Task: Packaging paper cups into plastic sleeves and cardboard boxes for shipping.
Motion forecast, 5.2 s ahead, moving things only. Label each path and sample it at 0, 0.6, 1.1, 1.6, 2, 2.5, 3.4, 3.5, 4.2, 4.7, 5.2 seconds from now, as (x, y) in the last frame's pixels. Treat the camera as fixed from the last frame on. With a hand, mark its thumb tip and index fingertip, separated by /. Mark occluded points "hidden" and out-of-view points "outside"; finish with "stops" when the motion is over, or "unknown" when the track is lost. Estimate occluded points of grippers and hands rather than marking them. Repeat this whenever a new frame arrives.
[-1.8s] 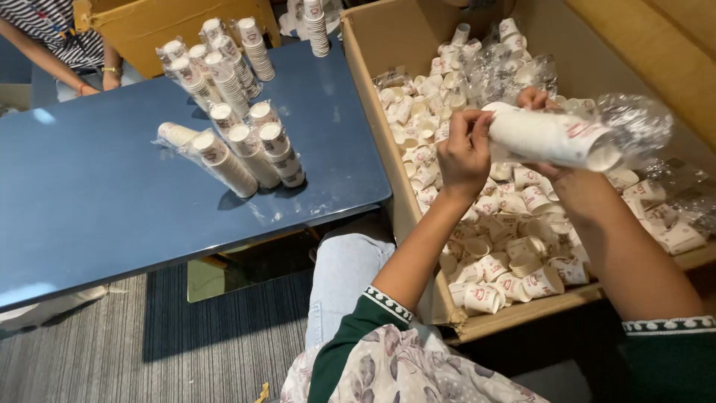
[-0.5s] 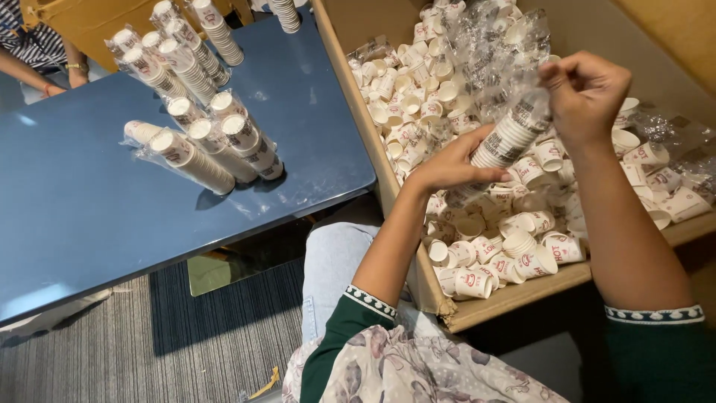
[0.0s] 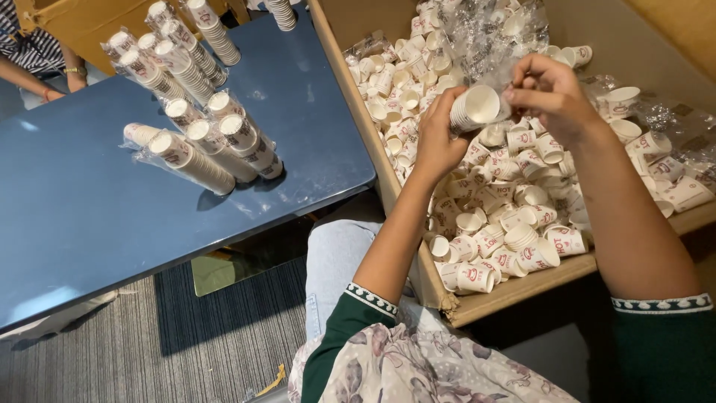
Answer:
stack of paper cups in a plastic sleeve: (474, 110) (476, 91) (468, 96) (468, 83) (472, 74) (470, 65) (257, 185) (242, 188) (218, 162) stops
left hand: (480, 126)/(467, 90) (459, 99)/(465, 98) (464, 125)/(463, 118) (463, 117)/(448, 124) (461, 111)/(452, 118) (465, 115)/(445, 122) (288, 189)/(254, 199) (271, 188)/(237, 202) (423, 172)/(375, 147) (442, 179)/(416, 170) (414, 181)/(416, 174)
right hand: (513, 86)/(518, 81) (495, 101)/(507, 103) (484, 112)/(492, 110) (478, 107)/(490, 109) (480, 106)/(495, 111) (484, 107)/(496, 114) (465, 111)/(477, 105) (463, 113)/(478, 111) (438, 209)/(423, 188) (429, 200)/(423, 192) (440, 177)/(428, 166)

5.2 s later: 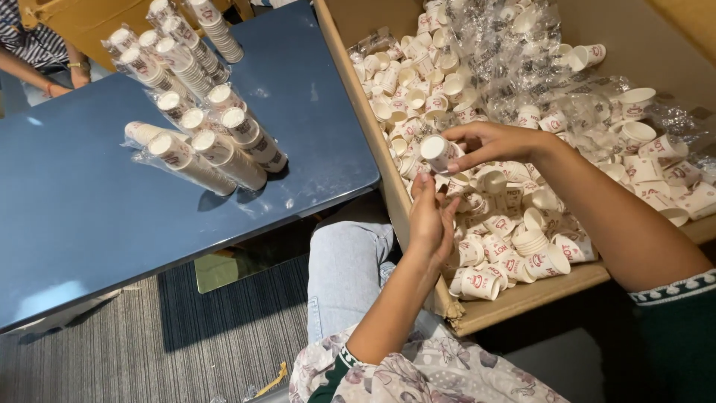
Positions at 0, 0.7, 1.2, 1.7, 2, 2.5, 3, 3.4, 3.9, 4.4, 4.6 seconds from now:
stack of white paper cups: (432, 187) (444, 180) (447, 181) (447, 180) (449, 178) (457, 181) (463, 186) (460, 179) (456, 173) (475, 185) (472, 185)
white paper cup with red print: hidden hidden hidden hidden hidden hidden (483, 148) (466, 159) hidden hidden hidden
left hand: (424, 175)/(426, 168) (434, 178)/(430, 171) (446, 180)/(432, 179) (440, 177)/(430, 178) (443, 178)/(432, 167) (454, 178)/(448, 165) (457, 182)/(455, 168) (450, 179)/(451, 165) (447, 172)/(449, 162) (471, 191)/(463, 171) (471, 192)/(462, 171)
right hand: (451, 172)/(439, 161) (462, 184)/(451, 163) (462, 189)/(448, 173) (452, 174)/(423, 166) (453, 129)/(442, 124) (457, 189)/(443, 164) (499, 166)/(437, 144) (436, 137)/(418, 137) (450, 105)/(429, 106) (490, 149)/(490, 148) (485, 137)/(488, 136)

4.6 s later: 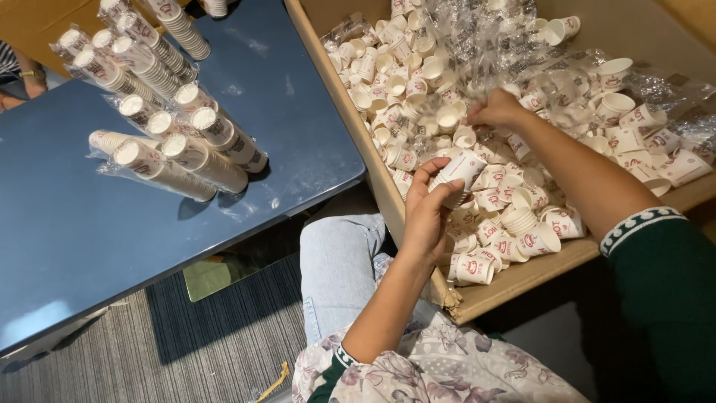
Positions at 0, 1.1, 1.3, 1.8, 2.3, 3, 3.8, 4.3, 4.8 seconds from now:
stack of white paper cups: (458, 176) (434, 158) (440, 164) (461, 174) (480, 185) (476, 188) (455, 174) (455, 164) (463, 164)
short stack of nested paper cups: hidden hidden hidden hidden hidden hidden (473, 105) (460, 139) hidden
left hand: (458, 183)/(447, 162) (415, 171)/(429, 152) (417, 167)/(448, 155) (440, 165)/(468, 170) (466, 173)/(482, 176) (461, 175)/(478, 178) (451, 173)/(453, 153) (448, 170)/(443, 148) (460, 169)/(455, 145)
right hand: (469, 123)/(472, 122) (441, 160)/(404, 151) (449, 168)/(404, 164) (495, 113)/(495, 91) (480, 131)/(481, 119) (461, 127)/(471, 120) (492, 79)/(448, 112) (459, 115)/(430, 141) (479, 117)/(501, 114)

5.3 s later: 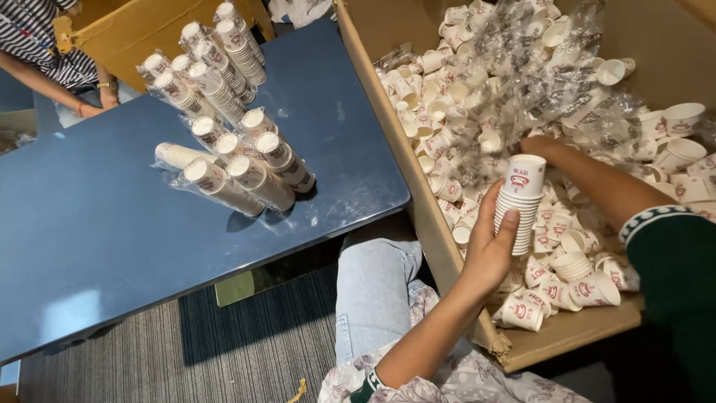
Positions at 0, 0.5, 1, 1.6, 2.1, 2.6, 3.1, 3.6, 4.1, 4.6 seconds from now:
stack of white paper cups: (518, 204) (530, 226) (530, 230) (510, 215) (535, 228) (536, 222) (535, 218) (541, 225) (548, 226) (540, 225)
white paper cup with red print: hidden (533, 144) (525, 181) hidden hidden hidden hidden hidden hidden hidden
short stack of nested paper cups: hidden hidden hidden hidden (577, 140) (539, 179) hidden hidden hidden hidden
white paper cup with red print: hidden hidden hidden hidden hidden hidden hidden hidden (571, 138) (540, 181)
left hand: (518, 211)/(507, 183) (520, 222)/(510, 193) (525, 233)/(499, 184) (502, 218)/(480, 175) (523, 236)/(509, 187) (533, 244)/(509, 189) (522, 239)/(503, 188) (527, 244)/(507, 192) (526, 251)/(511, 197) (522, 252)/(501, 203)
right hand: (513, 158)/(520, 142) (545, 159)/(527, 122) (561, 167)/(536, 154) (502, 210)/(495, 210) (607, 132)/(561, 138) (547, 176)/(497, 163) (533, 241)/(530, 230) (529, 195)/(527, 190) (584, 140)/(560, 124) (559, 145)/(513, 134)

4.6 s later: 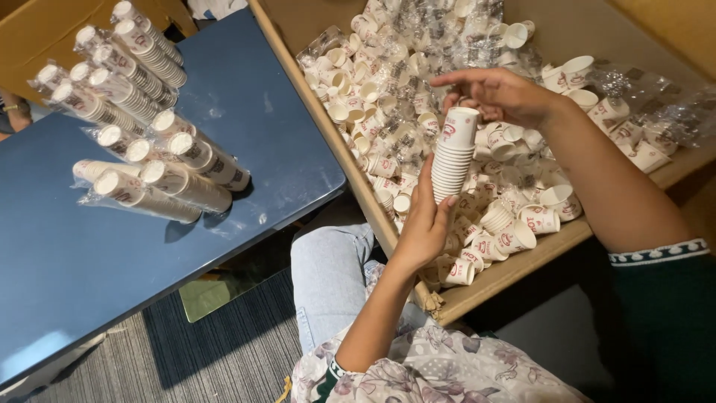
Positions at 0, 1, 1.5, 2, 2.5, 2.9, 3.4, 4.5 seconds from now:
stack of white paper cups: (452, 160) (269, 154) stops
clear plastic sleeve: hidden (435, 144) (417, 124) (385, 143) (393, 158) (443, 199) (429, 118) (219, 93)
left hand: (454, 195)/(430, 152) (288, 165)/(250, 161) (334, 171)/(271, 191) (347, 148)/(333, 119) (368, 144)/(333, 117) (395, 146)/(397, 142) (382, 166)/(387, 172) (268, 159)/(244, 138)
right hand: (471, 88)/(434, 86) (459, 152)/(456, 149) (451, 141)/(450, 136) (435, 168)/(432, 160) (440, 172)/(439, 164) (424, 123)/(395, 130) (418, 130)/(414, 117) (280, 113)/(282, 99)

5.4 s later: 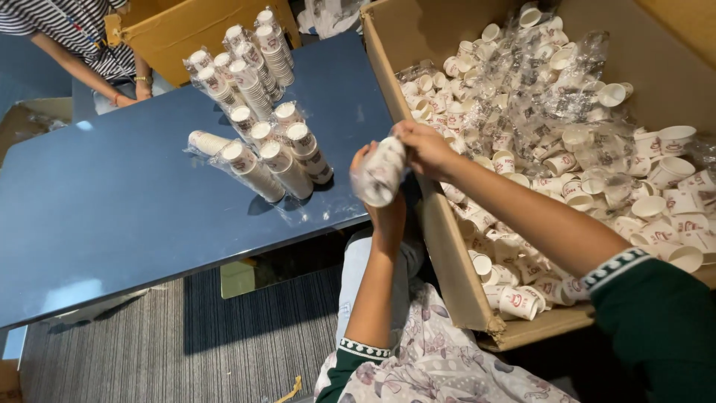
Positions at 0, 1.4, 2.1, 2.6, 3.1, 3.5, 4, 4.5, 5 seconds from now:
stack of white paper cups: (381, 171) (516, 178) (512, 181) (509, 204) (512, 204) (508, 201) (504, 195) (482, 133) (476, 124)
clear plastic sleeve: (375, 176) (520, 167) (507, 180) (506, 204) (509, 204) (505, 197) (501, 192) (479, 132) (473, 122)
left hand: (391, 175)/(376, 149) (532, 197)/(512, 161) (528, 182)/(498, 140) (531, 179)/(502, 162) (519, 168)/(506, 166) (508, 176)/(506, 176) (494, 188)/(494, 180) (476, 163)/(460, 139) (473, 166)/(449, 132)
right hand: (399, 127)/(394, 134) (557, 93)/(564, 101) (519, 149)/(518, 141) (515, 141)/(508, 159) (509, 157)/(508, 163) (513, 175)/(509, 165) (507, 186)/(514, 178) (490, 167)/(494, 156) (500, 158)/(510, 151)

